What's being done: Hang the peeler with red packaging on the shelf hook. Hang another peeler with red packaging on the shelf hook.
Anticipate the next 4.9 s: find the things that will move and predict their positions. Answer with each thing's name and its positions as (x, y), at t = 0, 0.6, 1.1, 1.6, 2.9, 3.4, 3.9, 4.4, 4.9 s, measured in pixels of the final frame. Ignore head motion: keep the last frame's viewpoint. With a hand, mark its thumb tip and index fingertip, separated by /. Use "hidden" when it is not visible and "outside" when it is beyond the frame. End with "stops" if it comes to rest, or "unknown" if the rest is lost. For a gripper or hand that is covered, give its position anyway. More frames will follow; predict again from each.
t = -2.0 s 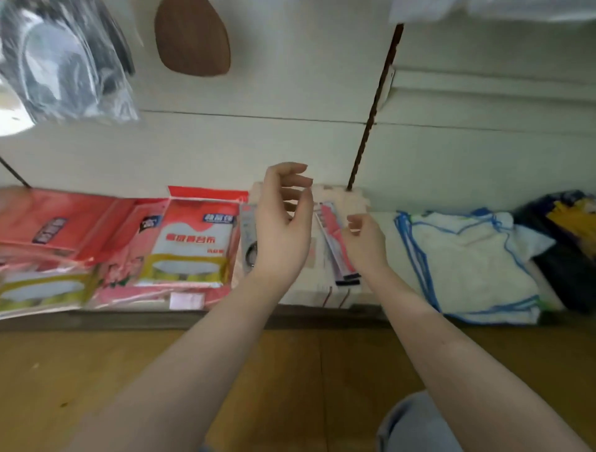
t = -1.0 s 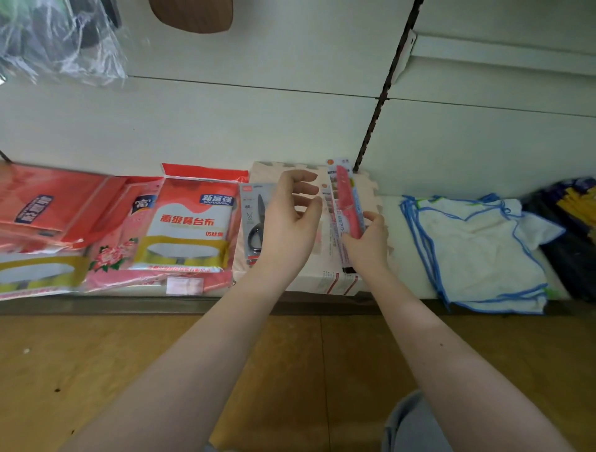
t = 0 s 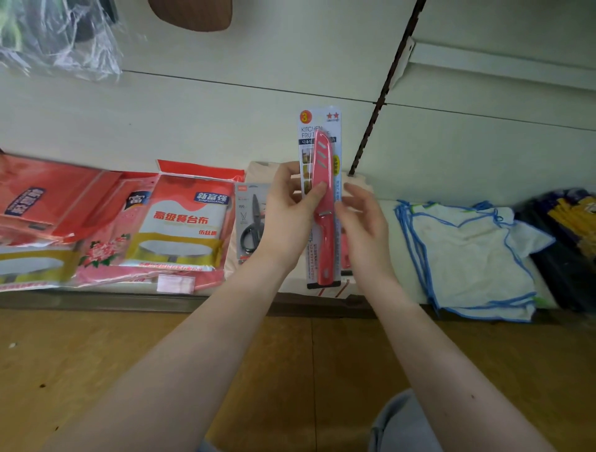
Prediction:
red peeler knife in card packaging: (322, 198) (392, 85) hidden hidden hidden hidden hidden hidden hidden
red peeler knife in card packaging: (346, 252) (346, 252) (346, 252) (346, 252) (346, 252) (346, 252) (346, 252) (346, 252) (333, 220)
left hand: (326, 178)/(318, 169) (380, 44)/(381, 37) unknown
right hand: (335, 197)/(340, 181) (401, 21)/outside unknown

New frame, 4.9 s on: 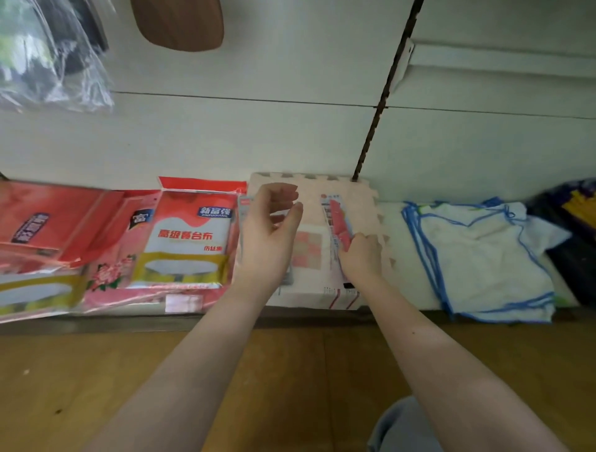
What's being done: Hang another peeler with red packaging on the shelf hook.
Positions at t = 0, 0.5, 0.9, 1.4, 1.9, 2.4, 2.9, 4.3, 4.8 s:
red peeler knife in card packaging: (340, 235) (328, 223) (309, 217) (329, 216) (441, 16) hidden hidden hidden hidden
left hand: (297, 201)/(294, 187) (302, 201)/(293, 187) (302, 188)/(298, 187) (319, 189)/(323, 183) outside unknown
right hand: (338, 241)/(349, 241) (330, 234)/(338, 232) (306, 245)/(318, 242) (333, 167)/(332, 152) outside unknown

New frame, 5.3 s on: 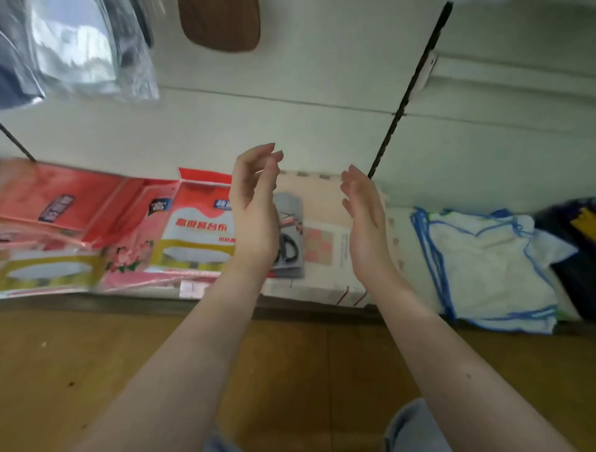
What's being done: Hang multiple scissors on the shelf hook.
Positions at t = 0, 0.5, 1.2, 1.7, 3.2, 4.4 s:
black scissors on grey card: (287, 237) (287, 237) (284, 234) (289, 210) hidden hidden
left hand: (275, 159)/(277, 148) (262, 218)/(255, 214) (272, 249)/(262, 232) (283, 197)/(275, 197) unknown
right hand: (351, 181)/(349, 164) (312, 217)/(311, 208) (283, 229)/(289, 231) (286, 231)/(296, 209) unknown

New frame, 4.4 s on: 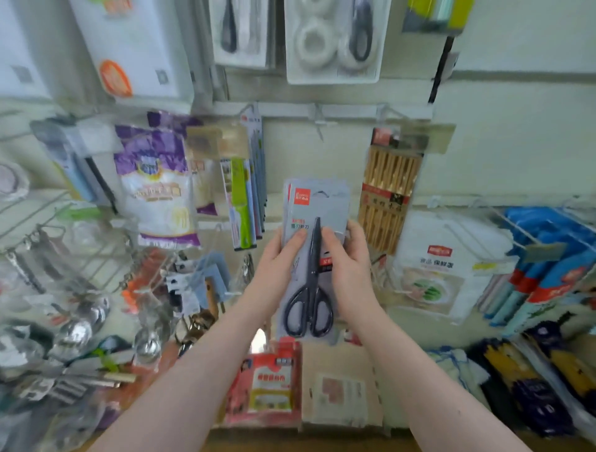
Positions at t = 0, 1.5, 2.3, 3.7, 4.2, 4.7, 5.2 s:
black scissors on grey card: (314, 261) (325, 187) (318, 168) (307, 122) (307, 122) (307, 122) hidden
black scissors on grey card: hidden (277, 191) (279, 189) (318, 188) (320, 184) (321, 184) (321, 174)
left hand: (306, 229)/(315, 223) (273, 168)/(281, 171) (275, 168)/(281, 170) (276, 180)/(283, 184) (268, 179)/(274, 182) (273, 178)/(281, 180) (279, 174)/(288, 176)
right hand: (324, 228)/(324, 218) (335, 167)/(337, 160) (325, 151)/(328, 149) (328, 185)/(333, 177) (329, 182)/(334, 174) (329, 180)/(335, 173) (327, 171)/(334, 166)

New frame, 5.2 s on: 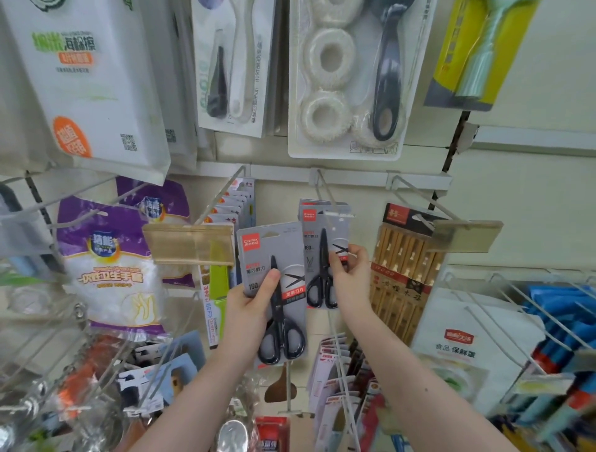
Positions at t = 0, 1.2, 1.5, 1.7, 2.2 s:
black scissors on grey card: (325, 258) (317, 208) (317, 208) (317, 208) hidden
black scissors on grey card: (275, 294) (329, 279) (325, 269) (323, 266) (323, 263)
left hand: (273, 269)/(286, 274) (330, 258)/(337, 254) (325, 251)/(332, 254) (324, 249)/(327, 250) (302, 226)/(294, 212)
right hand: (332, 252)/(340, 246) (350, 254)/(353, 250) (344, 247)/(345, 244) (342, 246)/(343, 242) (350, 240)/(353, 223)

